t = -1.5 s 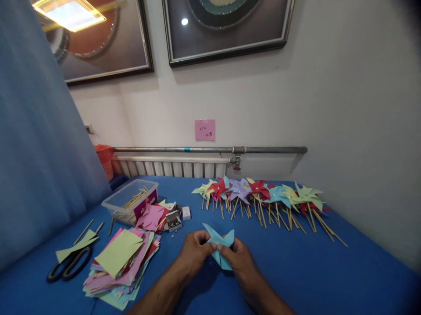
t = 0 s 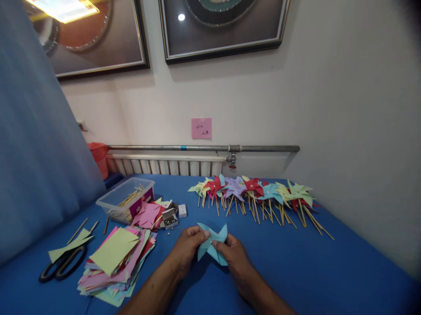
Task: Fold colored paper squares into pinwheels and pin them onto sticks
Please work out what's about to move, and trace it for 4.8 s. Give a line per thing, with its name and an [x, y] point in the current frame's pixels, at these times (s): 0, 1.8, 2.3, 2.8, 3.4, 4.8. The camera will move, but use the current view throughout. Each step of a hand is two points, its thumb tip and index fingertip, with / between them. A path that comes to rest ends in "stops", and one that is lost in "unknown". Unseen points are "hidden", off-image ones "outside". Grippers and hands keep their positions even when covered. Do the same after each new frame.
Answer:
light blue paper pinwheel: [212, 242] [211, 244] [211, 243] [213, 241] [220, 235] [217, 235]
thin wooden stick: hidden hidden hidden [170, 194] [199, 226] [202, 242]
left hand: [212, 231]/[207, 241] [143, 180]/[139, 180] unknown
right hand: [210, 238]/[207, 234] [209, 240]/[212, 241] [209, 241]/[212, 241] [211, 239]/[213, 239] [218, 231]/[219, 230] [214, 233]/[217, 233]

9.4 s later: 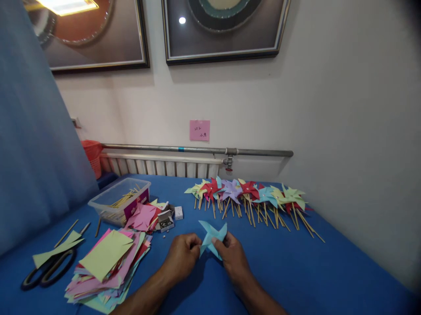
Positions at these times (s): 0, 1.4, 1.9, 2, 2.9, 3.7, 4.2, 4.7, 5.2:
light blue paper pinwheel: [212, 238] [214, 236] [215, 236] [215, 236] [198, 216] stops
thin wooden stick: hidden hidden [203, 252] [203, 254] [199, 247] stops
left hand: [196, 249]/[201, 252] [199, 248]/[202, 252] [202, 255]/[201, 259] [203, 258]/[201, 261] [204, 240]/[198, 243] [204, 248]/[201, 249] [205, 248]/[201, 249] [198, 231]/[195, 238] [200, 233]/[195, 241]
right hand: [210, 236]/[209, 231] [212, 233]/[211, 228] [214, 232]/[214, 229] [214, 234]/[214, 233] [199, 252]/[199, 261] stops

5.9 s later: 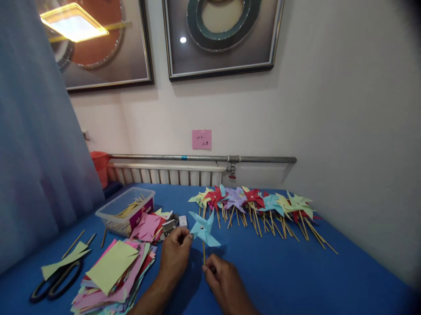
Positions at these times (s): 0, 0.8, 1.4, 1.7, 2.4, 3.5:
light blue paper pinwheel: [203, 227] [202, 229] [201, 229] [204, 226] [209, 227] [223, 201]
thin wooden stick: [204, 254] [203, 256] [204, 259] [206, 257] [209, 257] [224, 226]
left hand: [192, 233]/[190, 239] [191, 230]/[189, 232] [189, 228]/[188, 234] [192, 231]/[190, 233] [208, 258]/[205, 260] [208, 258]/[206, 263]
right hand: [205, 266]/[206, 275] [204, 267]/[206, 276] [205, 267]/[206, 276] [206, 264]/[207, 273] [209, 265]/[208, 272] [225, 234]/[224, 242]

